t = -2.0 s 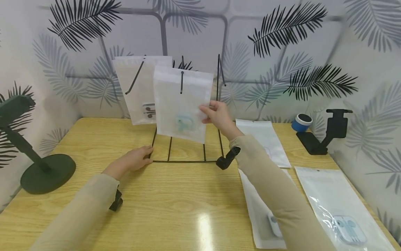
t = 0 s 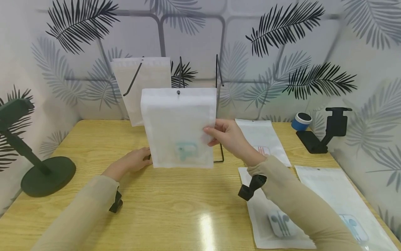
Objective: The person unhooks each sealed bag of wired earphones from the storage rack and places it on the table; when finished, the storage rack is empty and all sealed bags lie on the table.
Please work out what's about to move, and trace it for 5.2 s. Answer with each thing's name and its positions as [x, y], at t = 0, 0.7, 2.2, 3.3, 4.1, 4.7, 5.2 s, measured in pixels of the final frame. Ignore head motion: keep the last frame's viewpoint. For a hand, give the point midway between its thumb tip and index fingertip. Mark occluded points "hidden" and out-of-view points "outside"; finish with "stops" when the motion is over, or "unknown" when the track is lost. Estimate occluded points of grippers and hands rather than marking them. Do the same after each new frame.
white sealed bag with teal earphones: [180, 128] [188, 144] [212, 201] [212, 206] stops
right hand: [205, 129] [213, 143] [231, 184] [238, 193] [240, 190] [227, 158] [215, 154]

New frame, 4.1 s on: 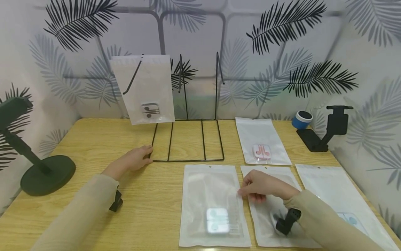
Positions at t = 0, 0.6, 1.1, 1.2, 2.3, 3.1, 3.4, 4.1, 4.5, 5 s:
right hand: [240, 189] [227, 156] [215, 152] [213, 155] [212, 159] stops

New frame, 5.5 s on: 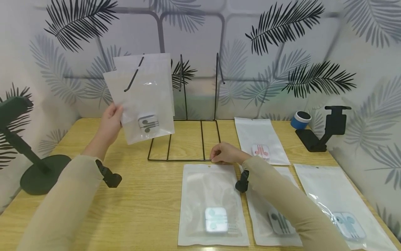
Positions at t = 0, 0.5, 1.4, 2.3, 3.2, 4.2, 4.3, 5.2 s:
white sealed bag with black earphones: [141, 103] [138, 111] [135, 124] [135, 152] [143, 182] [145, 203] [145, 204] [147, 207]
left hand: [132, 105] [131, 112] [126, 122] [125, 145] [133, 171] [134, 191] [133, 193] [129, 181]

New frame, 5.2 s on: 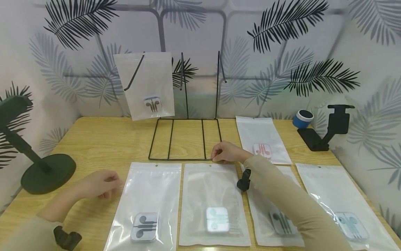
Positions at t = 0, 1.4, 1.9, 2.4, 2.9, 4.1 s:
white sealed bag with black earphones: [147, 86] [147, 86] [143, 85] [141, 87] [142, 90] [140, 99]
left hand: [130, 180] [129, 82] [132, 83] [142, 103] [139, 109] [134, 111]

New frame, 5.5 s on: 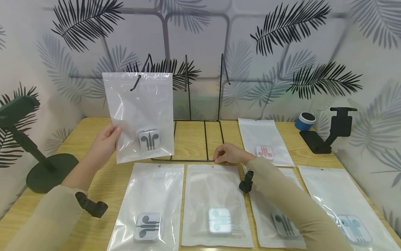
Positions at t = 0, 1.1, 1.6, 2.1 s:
white sealed bag with black earphones: [141, 116] [130, 134] [97, 126] [99, 129]
left hand: [132, 124] [120, 144] [94, 141] [95, 136]

